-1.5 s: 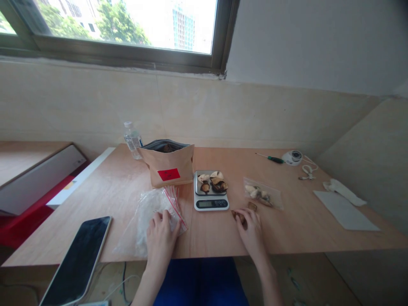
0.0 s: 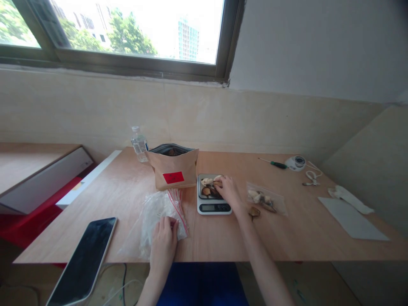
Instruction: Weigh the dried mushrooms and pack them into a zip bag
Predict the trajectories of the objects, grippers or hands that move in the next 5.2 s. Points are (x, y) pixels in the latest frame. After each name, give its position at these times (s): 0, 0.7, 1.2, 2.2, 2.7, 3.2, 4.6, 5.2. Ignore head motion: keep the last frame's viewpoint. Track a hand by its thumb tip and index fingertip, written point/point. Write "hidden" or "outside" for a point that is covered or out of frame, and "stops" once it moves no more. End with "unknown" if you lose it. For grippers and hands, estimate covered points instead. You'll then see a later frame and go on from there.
clear zip bag with red seal: (166, 212) (166, 212) (166, 212) (166, 212) (166, 212) (177, 222) (195, 212) (193, 212)
dark dried mushroom: (215, 193) (215, 193) (215, 193) (215, 193) (215, 193) (215, 193) (221, 185) (192, 217)
small tan dried mushroom piece: (255, 212) (254, 211) (253, 211) (223, 189) (223, 190) (223, 190) hidden hidden
narrow brown dried mushroom piece: (217, 183) (236, 192) (236, 188) stops
left hand: (176, 222)/(176, 228) (177, 222)/(176, 227) (177, 222)/(176, 227) (177, 222)/(176, 227) (178, 222)/(177, 226) (181, 236)/(182, 234) (189, 212)/(191, 214) (185, 215)/(185, 209)
right hand: (217, 184)/(214, 182) (238, 189)/(237, 187) (255, 205)/(250, 202) (230, 193)/(225, 188) (230, 204)/(225, 201) (192, 218)/(185, 221) (218, 189)/(216, 185) (205, 190)/(201, 180)

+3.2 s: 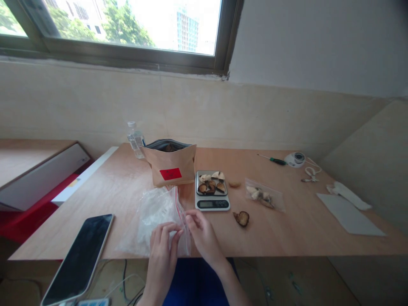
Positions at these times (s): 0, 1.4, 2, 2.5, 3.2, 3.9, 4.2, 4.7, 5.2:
clear zip bag with red seal: (173, 219) (192, 208) (191, 209) (190, 208) (192, 208) (191, 208) (190, 208) (195, 206) (193, 204)
dark dried mushroom: (217, 188) (219, 182) (189, 214) (189, 213) (191, 211) hidden hidden hidden hidden
round brown dried mushroom cap: (203, 189) (203, 189) (203, 189) (206, 185) (209, 187) (187, 218) (186, 217) hidden hidden
cream dried mushroom cap: (205, 178) (205, 178) (205, 178) (204, 179) (203, 181) (192, 206) (192, 206) (195, 206) (192, 203)
pale dried mushroom piece: (217, 175) (217, 175) (217, 175) (217, 175) (217, 175) (216, 175) (217, 176) (198, 191) (186, 194)
left hand: (178, 233)/(179, 231) (186, 209)/(188, 210) (182, 212)/(183, 206) (182, 211)/(183, 206) (184, 208)/(184, 207) (178, 211)/(179, 205) (178, 211)/(179, 205) (185, 207)/(185, 207) unknown
right hand: (189, 215)/(183, 217) (216, 186)/(215, 181) (203, 186)/(199, 176) (202, 186)/(201, 179) (209, 175)/(206, 175) (214, 175)/(211, 169) (217, 178)/(216, 173) (193, 195)/(191, 184) (196, 217)/(204, 189)

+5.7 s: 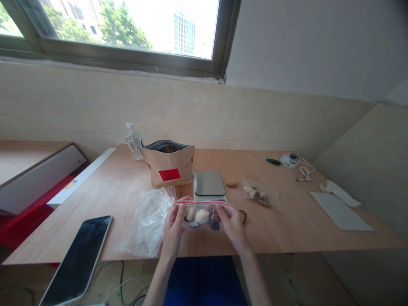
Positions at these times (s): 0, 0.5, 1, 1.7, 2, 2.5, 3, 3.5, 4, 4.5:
clear zip bag with red seal: (201, 216) (206, 219) (208, 218) (209, 219) (205, 220) (202, 219) (202, 219) (202, 218) (212, 220) (264, 198)
cream dried mushroom cap: (201, 216) (202, 218) (207, 217) (207, 217) (207, 218) (206, 218) (205, 218) (200, 217) (217, 218) (264, 199)
pale dried mushroom piece: (191, 213) (192, 215) (195, 214) (196, 215) hidden hidden hidden (188, 214) (202, 215) (253, 193)
left hand: (184, 204)/(187, 198) (188, 203)/(191, 207) (190, 204)/(193, 205) (190, 208)/(190, 208) (194, 212)/(195, 212) (191, 213)/(194, 214) (194, 212)/(195, 213) (187, 203)/(187, 206) (189, 197)/(195, 205) (181, 199)/(187, 208)
right hand: (217, 204)/(208, 205) (224, 205)/(223, 207) (233, 205)/(227, 204) (233, 208)/(231, 202) (204, 211)/(202, 208) (205, 209)/(201, 213) (212, 210)/(206, 213) (216, 208)/(211, 210) (240, 199)/(234, 201) (282, 193)/(282, 187)

